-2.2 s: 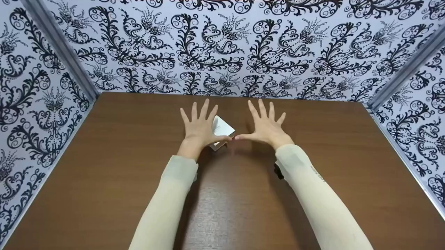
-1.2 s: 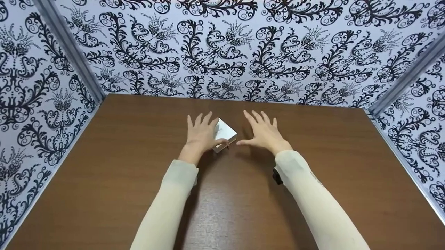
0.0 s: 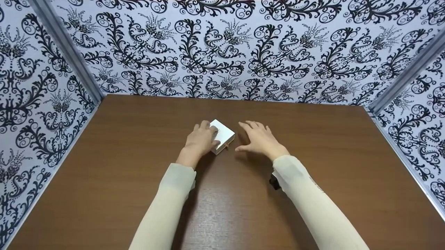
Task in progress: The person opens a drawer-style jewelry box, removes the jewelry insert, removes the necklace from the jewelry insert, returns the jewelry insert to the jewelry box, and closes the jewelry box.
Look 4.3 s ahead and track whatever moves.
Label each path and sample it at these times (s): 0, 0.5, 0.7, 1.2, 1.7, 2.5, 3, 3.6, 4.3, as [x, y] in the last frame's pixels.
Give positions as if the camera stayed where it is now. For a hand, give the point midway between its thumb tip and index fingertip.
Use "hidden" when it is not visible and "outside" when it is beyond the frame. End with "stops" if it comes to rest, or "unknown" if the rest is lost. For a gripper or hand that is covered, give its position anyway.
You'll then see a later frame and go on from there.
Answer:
white drawer-style jewelry box: [221, 135] [219, 139] [218, 140] [215, 146] [213, 151] stops
left hand: [219, 138] [217, 141] [216, 142] [214, 146] [212, 149] [213, 154] stops
right hand: [239, 137] [235, 143] [234, 144] [233, 148] [232, 151] [229, 159] stops

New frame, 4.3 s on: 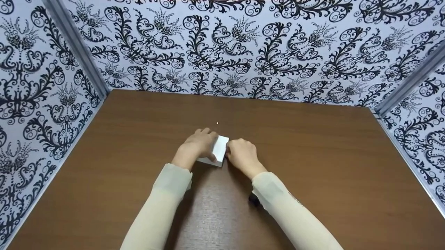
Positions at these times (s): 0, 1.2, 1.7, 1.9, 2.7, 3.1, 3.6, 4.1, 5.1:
right hand: [232, 156] [242, 158] [246, 159] [247, 159] [252, 160] [253, 160] [255, 161] stops

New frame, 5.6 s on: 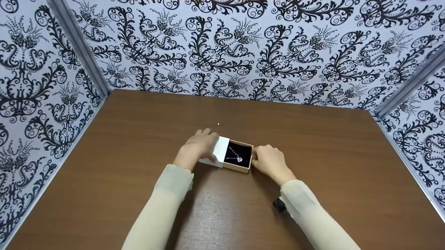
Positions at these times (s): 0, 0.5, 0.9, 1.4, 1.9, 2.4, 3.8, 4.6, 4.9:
right hand: [258, 163] [258, 163] [258, 159] [254, 156] [248, 155] [243, 156] [236, 157] stops

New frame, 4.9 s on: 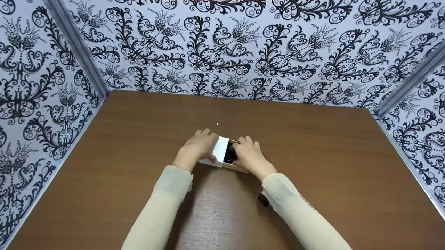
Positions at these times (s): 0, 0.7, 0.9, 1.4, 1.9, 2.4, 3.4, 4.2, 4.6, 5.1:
black jewelry insert: [232, 153] [233, 151] [233, 151] [235, 151] [236, 151] [238, 151] [233, 131] [230, 128] [229, 131] [229, 132]
silver pendant necklace: [239, 158] [239, 158] [239, 158] [239, 158] [239, 158] [239, 158] [239, 158] [234, 137] [237, 136] [241, 138]
left hand: [219, 152] [219, 152] [219, 152] [219, 152] [218, 154] [223, 152] [232, 137] [228, 135] [222, 133] [223, 138]
right hand: [235, 158] [233, 153] [234, 153] [235, 151] [238, 151] [240, 151] [245, 125] [236, 139] [239, 137] [242, 139]

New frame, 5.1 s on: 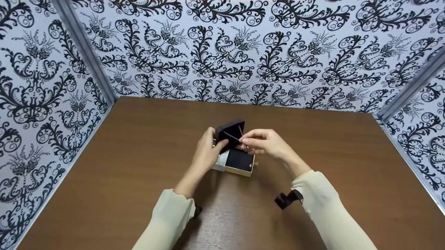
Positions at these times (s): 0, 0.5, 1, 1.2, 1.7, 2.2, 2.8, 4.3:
black jewelry insert: [230, 135] [231, 136] [233, 139] [232, 141] [238, 149] [241, 152] stops
silver pendant necklace: [241, 141] [245, 139] [243, 144] [243, 143] [241, 139] [243, 133] [248, 128] [259, 123]
left hand: [225, 141] [225, 139] [226, 140] [226, 141] [233, 148] [236, 151] [236, 153] [233, 153]
right hand: [243, 142] [246, 141] [244, 146] [244, 145] [241, 134] [242, 129] [246, 122] [260, 114]

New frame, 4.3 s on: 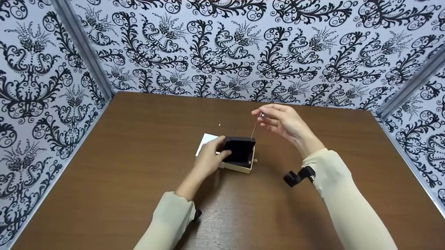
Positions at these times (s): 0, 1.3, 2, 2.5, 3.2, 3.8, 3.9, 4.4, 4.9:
silver pendant necklace: [259, 119] [284, 115] [284, 132] [281, 143] [283, 148] [285, 152] [285, 152] [285, 152] hidden
right hand: [261, 111] [283, 105] [288, 119] [288, 137] [288, 153] [290, 154] [288, 151] [263, 147] [255, 143]

